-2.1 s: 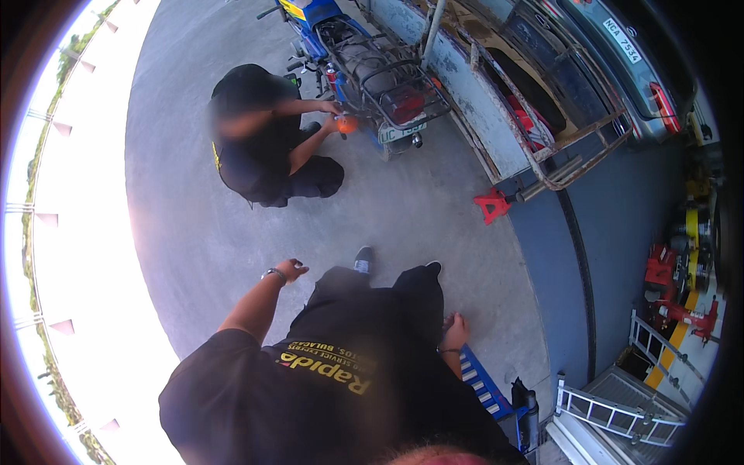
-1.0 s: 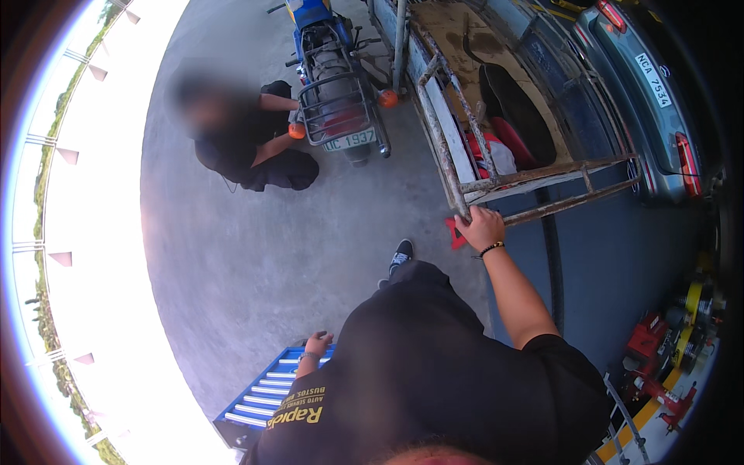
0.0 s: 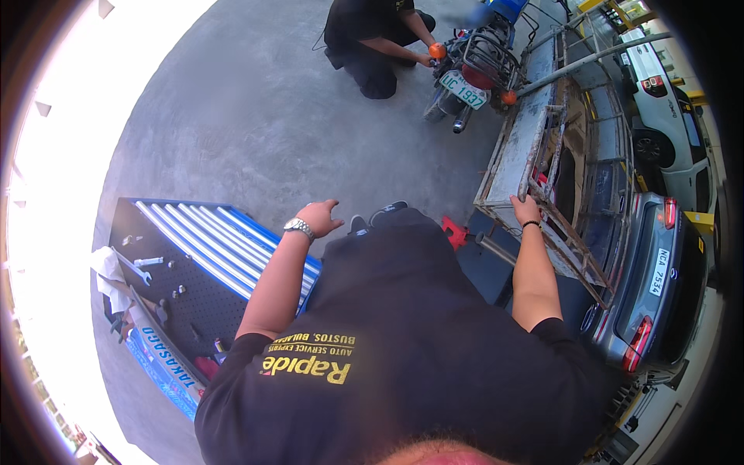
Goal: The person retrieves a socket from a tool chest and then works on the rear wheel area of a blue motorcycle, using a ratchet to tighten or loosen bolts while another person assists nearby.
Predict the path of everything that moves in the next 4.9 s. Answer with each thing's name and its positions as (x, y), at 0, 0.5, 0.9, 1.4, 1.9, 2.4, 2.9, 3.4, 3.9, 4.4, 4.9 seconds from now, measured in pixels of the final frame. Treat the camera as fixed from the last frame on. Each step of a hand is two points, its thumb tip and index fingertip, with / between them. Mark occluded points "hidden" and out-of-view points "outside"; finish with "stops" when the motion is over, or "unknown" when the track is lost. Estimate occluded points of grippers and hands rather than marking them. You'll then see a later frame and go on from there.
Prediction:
left hand: (340, 222)/(334, 203) (353, 224)/(347, 199) (357, 231)/(348, 203) (332, 222)/(323, 195) (300, 259)/(294, 246) (334, 248)/(320, 230) (350, 378)/(338, 370) (379, 431)/(371, 433) (313, 459)/(313, 456) (301, 458)/(298, 453) (235, 445)/(232, 438)
right hand: (512, 195)/(523, 199) (513, 207)/(528, 195) (513, 207)/(528, 199) (509, 209)/(519, 204) (502, 206)/(508, 206) (499, 203)/(506, 205) (494, 180)/(501, 188) (472, 255)/(488, 244) (270, 383)/(283, 362) (279, 374)/(286, 363) (295, 401)/(306, 382)

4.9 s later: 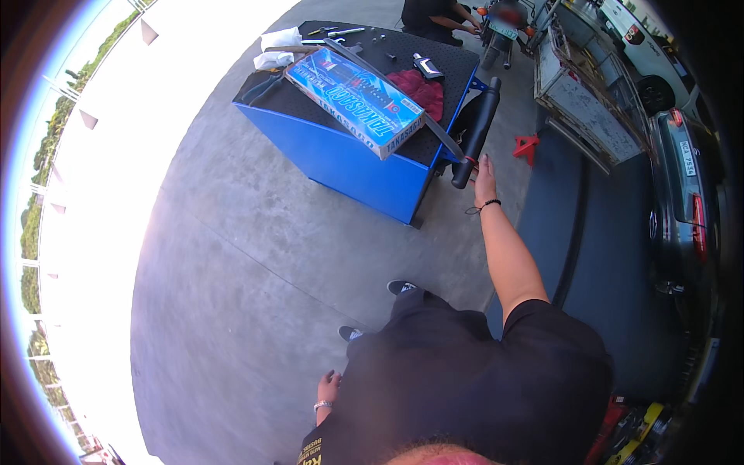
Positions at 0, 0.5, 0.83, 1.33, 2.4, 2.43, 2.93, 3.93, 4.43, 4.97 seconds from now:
left hand: (338, 374)/(331, 369) (278, 387)/(278, 386) (284, 344)/(283, 342) (332, 372)/(328, 359) (346, 335)/(339, 329) (345, 332)/(339, 326) (425, 278)/(419, 269) (539, 110)/(533, 108) (496, 65)/(490, 64) (442, 70)/(435, 75)
right hand: (483, 156)/(482, 158) (421, 381)/(429, 382) (429, 355)/(437, 351) (407, 410)/(407, 414) (463, 380)/(469, 378) (465, 377)/(467, 377) (501, 302)/(486, 303) (541, 140)/(539, 140) (531, 76)/(527, 79) (525, 8)/(522, 9)

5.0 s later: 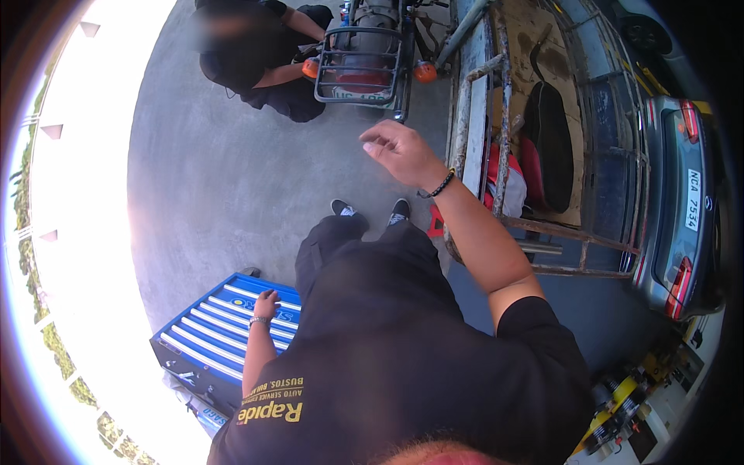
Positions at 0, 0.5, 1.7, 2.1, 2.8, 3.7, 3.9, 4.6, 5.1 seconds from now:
left hand: (278, 292)/(277, 290) (264, 233)/(265, 234) (259, 196)/(261, 201) (252, 189)/(254, 193) (260, 196)/(261, 200) (247, 198)/(245, 198) (242, 188)/(242, 189) (352, 10)/(364, 9) (334, 12)/(339, 17)
right hand: (367, 145)/(363, 138) (341, 22)/(353, 13) (362, 26)/(369, 27) (360, 26)/(367, 26) (361, 27)/(368, 27) (352, 26)/(360, 23) (348, 28)/(359, 28) (333, 29)/(347, 29) (332, 41)/(337, 38)

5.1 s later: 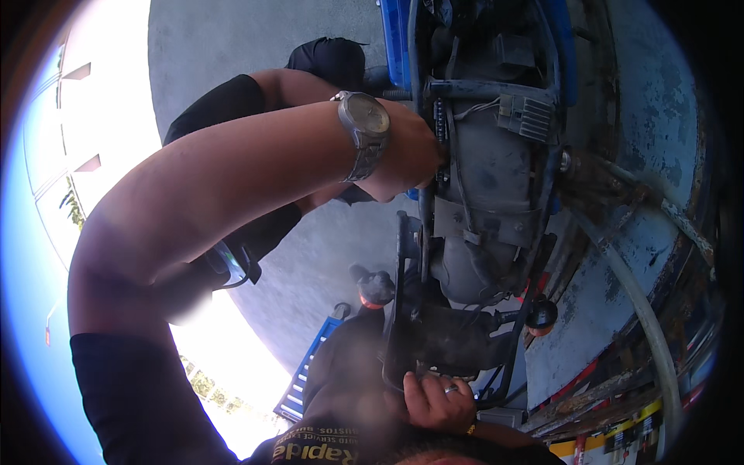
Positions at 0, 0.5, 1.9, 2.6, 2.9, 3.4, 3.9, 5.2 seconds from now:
left hand: (385, 175)/(398, 169) (386, 203)/(388, 189) (307, 362)/(305, 357) (315, 346)/(315, 339) (342, 361)/(344, 353) (430, 371)/(421, 359) (427, 379)/(417, 368) (454, 377)/(434, 377)
right hand: (401, 389)/(409, 375) (394, 391)/(402, 375) (386, 372)/(423, 376) (431, 328)/(453, 324) (403, 350)/(424, 349) (533, 376)/(551, 357) (534, 393)/(552, 359) (567, 142)/(571, 116)

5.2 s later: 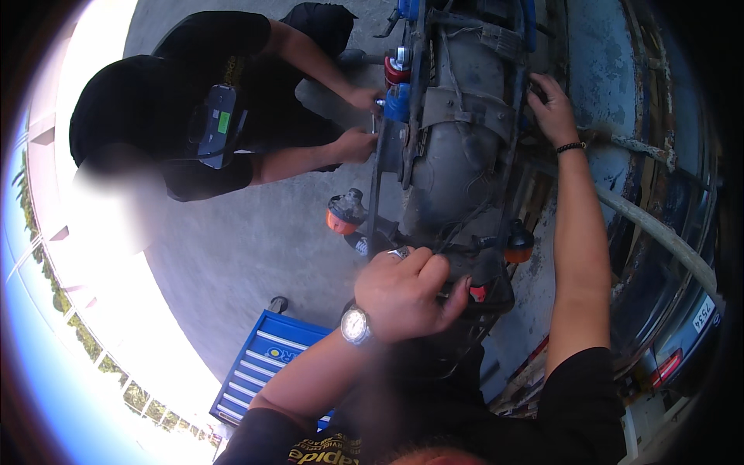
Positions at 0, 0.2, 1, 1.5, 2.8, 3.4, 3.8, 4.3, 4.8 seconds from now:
left hand: (457, 280)/(434, 279) (459, 278)/(431, 283) (421, 273)/(413, 268) (449, 282)/(433, 278) (477, 299)/(462, 286) (475, 294)/(455, 285) (476, 297)/(456, 286) (475, 296)/(455, 287) (480, 302)/(463, 290)
right hand: (526, 90)/(529, 72) (531, 85)/(530, 73) (532, 94)/(542, 92) (507, 82)/(536, 103) (539, 69)/(556, 91) (529, 70)/(556, 96) (534, 69)/(557, 94) (529, 72)/(552, 99) (536, 71)/(548, 92)

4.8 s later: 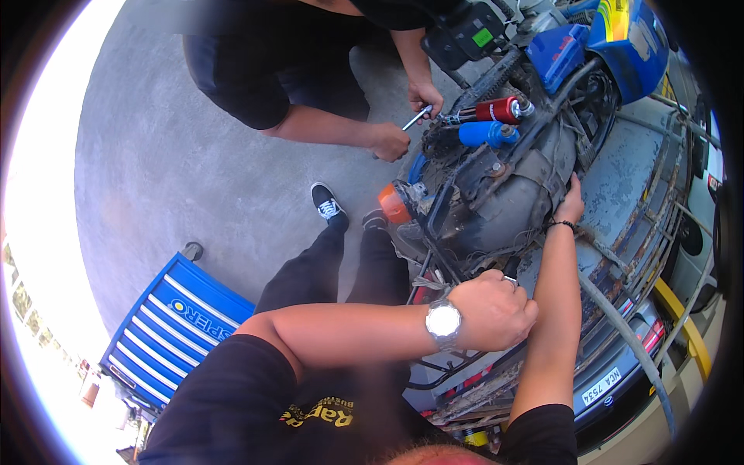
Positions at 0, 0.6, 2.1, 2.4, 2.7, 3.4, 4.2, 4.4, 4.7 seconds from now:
chrome ratchet wrench: (415, 120) (415, 120) (415, 120) (415, 120) (415, 120) (440, 118) (431, 116) stops
left hand: (524, 326)/(513, 314) (525, 328)/(525, 320) (517, 328)/(504, 321) (520, 327)/(506, 319) (515, 265)/(513, 244) (436, 129)/(442, 133) stops

